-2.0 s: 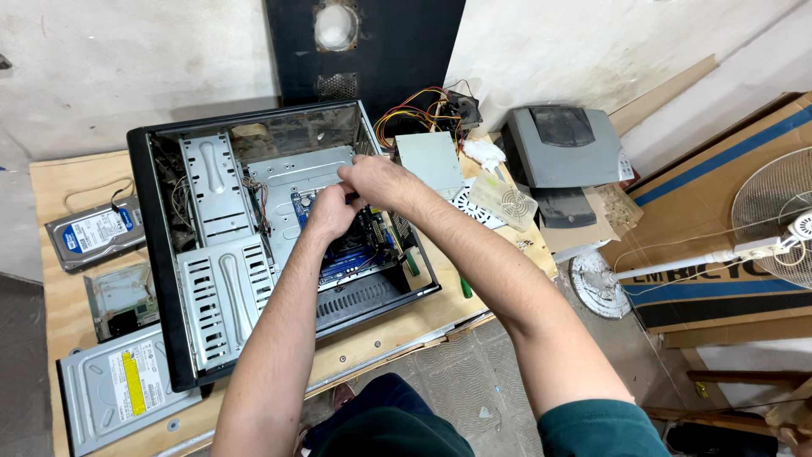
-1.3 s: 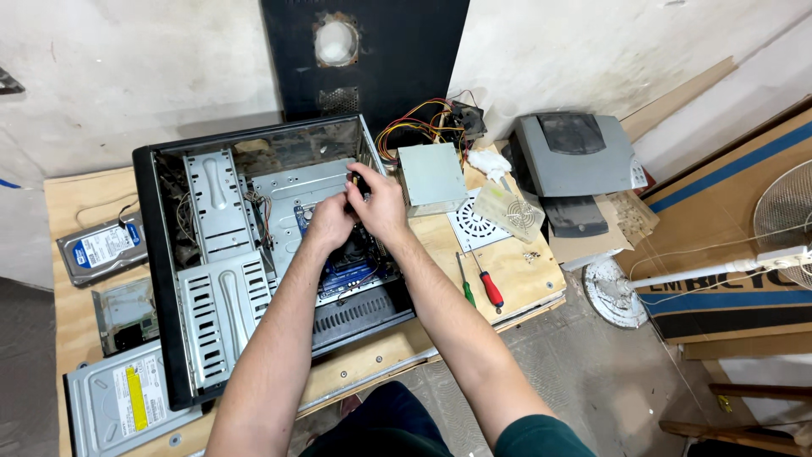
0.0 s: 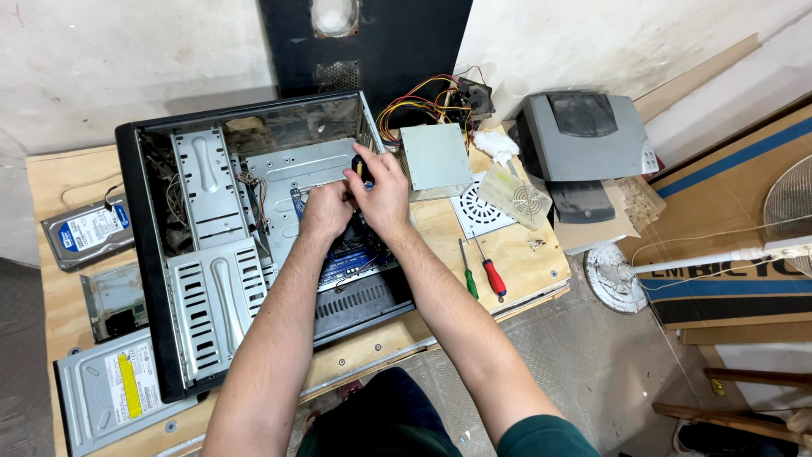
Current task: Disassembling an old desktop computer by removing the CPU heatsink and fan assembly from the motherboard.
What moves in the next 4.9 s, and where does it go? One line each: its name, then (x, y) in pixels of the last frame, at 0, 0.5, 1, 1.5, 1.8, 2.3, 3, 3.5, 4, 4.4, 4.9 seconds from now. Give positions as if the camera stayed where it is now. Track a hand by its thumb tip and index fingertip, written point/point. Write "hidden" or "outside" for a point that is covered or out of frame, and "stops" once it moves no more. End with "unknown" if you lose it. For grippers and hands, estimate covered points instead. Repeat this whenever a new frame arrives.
left hand: (351, 200)/(356, 198) (358, 190)/(361, 172) (356, 184)/(350, 173) (359, 185)/(361, 153) (363, 190)/(363, 159) (343, 213)/(339, 201) (351, 189)/(349, 194) (344, 192)/(347, 201) (355, 191)/(356, 199) (346, 181)/(345, 189) (346, 191)/(355, 201)
right hand: (349, 169)/(356, 144) (356, 176)/(351, 150) (350, 169)/(354, 151) (360, 171)/(357, 144) (372, 163)/(371, 150) (382, 185)/(371, 169) (382, 184)/(369, 182) stops

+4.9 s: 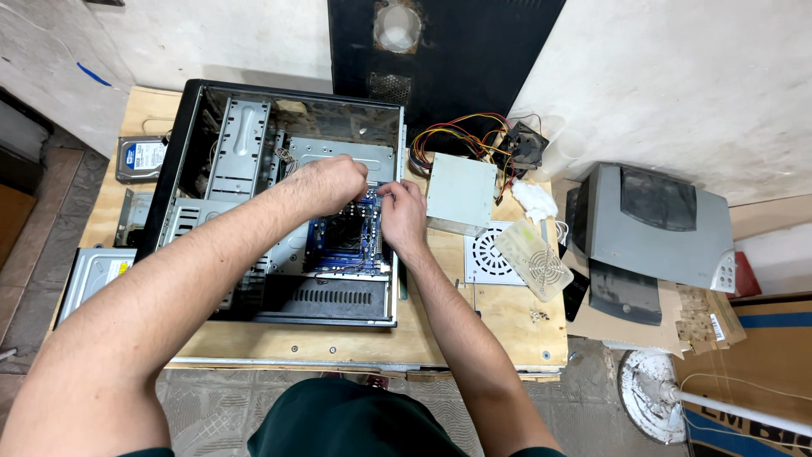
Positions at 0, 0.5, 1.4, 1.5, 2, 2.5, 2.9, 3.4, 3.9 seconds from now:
left hand: (344, 191)/(350, 204) (374, 195)/(361, 187) (328, 189)/(320, 184) (329, 191)/(322, 186) (329, 203)/(330, 196) (334, 202)/(338, 179) (351, 190)/(343, 211) (333, 169)/(341, 195) (335, 212)/(337, 210)
right hand: (387, 196)/(379, 193) (388, 196)/(379, 194) (390, 198)/(382, 194) (391, 197)/(382, 193) (393, 197)/(386, 191) (390, 197)/(384, 190) (385, 200)/(388, 193) (386, 202)/(388, 197) (318, 184)/(334, 186)

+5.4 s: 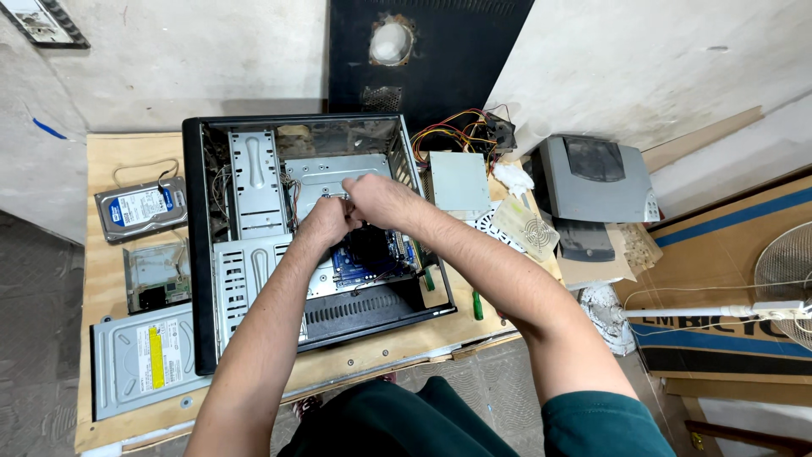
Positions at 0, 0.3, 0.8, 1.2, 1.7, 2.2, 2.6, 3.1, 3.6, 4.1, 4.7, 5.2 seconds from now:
right hand: (356, 215)/(356, 197) (360, 211)/(364, 208) (364, 201)/(371, 199) (357, 208)/(360, 196) (359, 218)/(351, 218) (369, 205)/(366, 210) (354, 204)/(365, 185) (359, 208)/(361, 203) (361, 208)/(370, 199) (360, 215)/(355, 207) (356, 219)/(353, 214) (367, 204)/(376, 192)

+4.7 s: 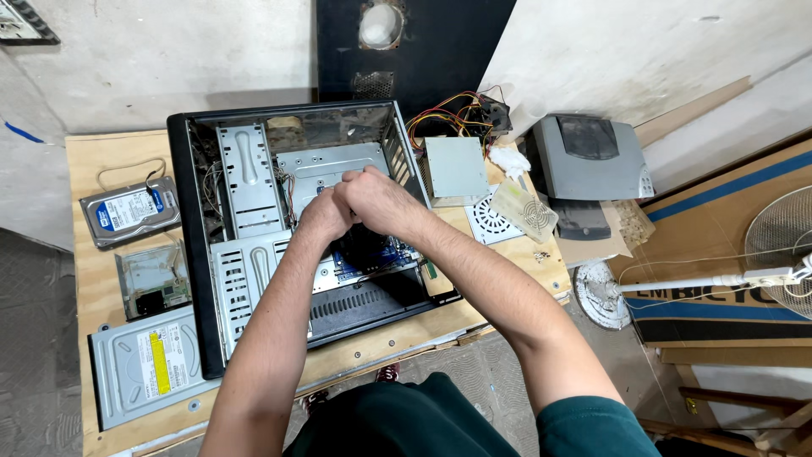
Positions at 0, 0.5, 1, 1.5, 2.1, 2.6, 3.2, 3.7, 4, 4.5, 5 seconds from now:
black and yellow screwdriver: hidden (359, 194) (391, 186) (386, 189) (389, 195) (385, 198) (394, 203) (473, 230) (504, 262) (460, 282) (464, 289)
left hand: (359, 216)/(351, 213) (364, 208)/(356, 203) (391, 208)/(384, 203) (387, 211)/(381, 208) (391, 216)/(385, 211) (388, 216)/(387, 209) (389, 223)/(380, 214) (421, 211)/(414, 214) (427, 251)/(416, 238) (401, 254)/(396, 247) (396, 246)/(391, 241)
right hand: (354, 211)/(350, 206) (364, 195)/(372, 181) (389, 187)/(401, 181) (388, 183)/(399, 181) (400, 187)/(404, 191) (394, 194)/(396, 190) (400, 201)/(397, 183) (482, 242)/(479, 231) (497, 279)/(499, 270) (456, 297)/(458, 291) (491, 284)/(499, 276)

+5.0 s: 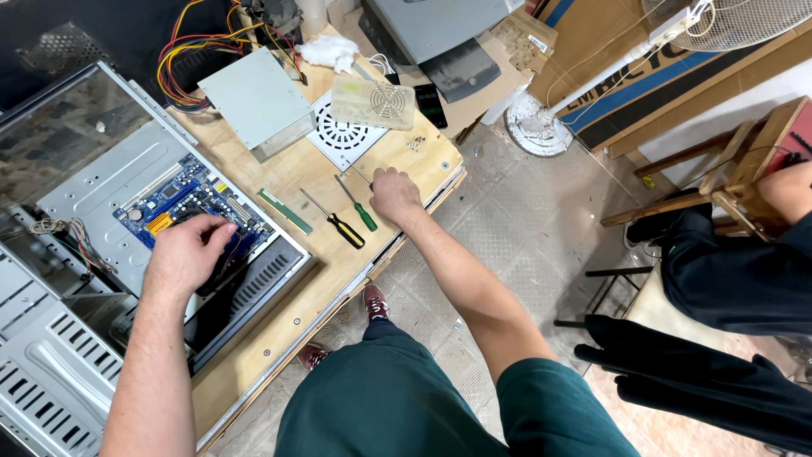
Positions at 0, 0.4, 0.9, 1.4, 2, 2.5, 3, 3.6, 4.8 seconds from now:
red-handled screwdriver: (372, 185) (367, 180) (206, 174) (171, 184) (170, 185) (170, 187) (156, 187) (151, 183) (157, 189)
left hand: (229, 228)/(225, 224) (209, 222)/(207, 216) (169, 190)/(172, 177) (182, 197)/(194, 185) (183, 197)/(196, 187) (180, 198)/(197, 191) (174, 199)/(190, 197) (178, 191)/(174, 189) (210, 238)/(191, 220)
right hand: (376, 200)/(381, 186) (370, 191)/(381, 183) (214, 177)/(208, 171) (161, 189)/(172, 173) (158, 194)/(171, 174) (178, 200)/(165, 169) (154, 190)/(143, 172) (124, 185)/(134, 139) (161, 190)/(159, 184)

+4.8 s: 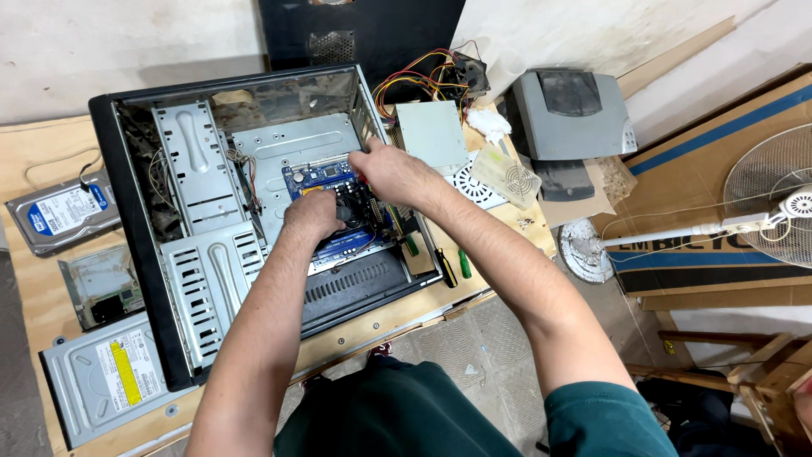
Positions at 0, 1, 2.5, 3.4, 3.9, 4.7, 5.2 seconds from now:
red-handled screwdriver: (363, 176) (374, 195) (367, 197) (365, 202) (358, 200) (359, 206) (350, 206)
left hand: (342, 226)/(332, 204) (347, 233)/(333, 200) (346, 235)/(334, 204) (345, 235)/(332, 203) (345, 235)/(334, 203) (346, 205)/(336, 196) (344, 220)/(339, 194)
right hand: (363, 179)/(361, 173) (375, 199)/(380, 193) (357, 211)/(364, 194) (378, 217)/(372, 218) (372, 220)/(366, 213) (357, 218)/(354, 203) (342, 206)/(347, 198)

